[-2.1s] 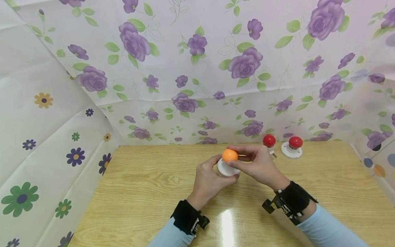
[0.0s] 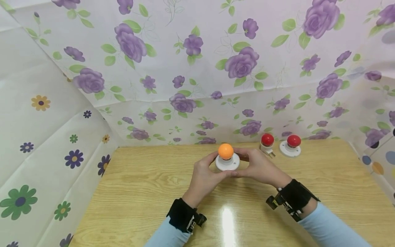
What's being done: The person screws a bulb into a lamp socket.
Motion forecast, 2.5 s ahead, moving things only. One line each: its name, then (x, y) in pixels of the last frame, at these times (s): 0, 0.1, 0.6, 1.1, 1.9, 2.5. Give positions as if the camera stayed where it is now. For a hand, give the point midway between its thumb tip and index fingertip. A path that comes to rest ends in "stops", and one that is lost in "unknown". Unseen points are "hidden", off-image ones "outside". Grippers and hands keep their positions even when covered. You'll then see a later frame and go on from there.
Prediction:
orange light bulb: (226, 152) (227, 152) (228, 154) (236, 144) stops
white round lamp socket: (227, 163) (228, 163) (228, 164) (234, 153) (240, 150) (240, 152)
left hand: (226, 161) (226, 161) (225, 162) (214, 153) (208, 158) (209, 161)
right hand: (226, 161) (226, 161) (225, 162) (230, 153) (237, 149) (236, 150)

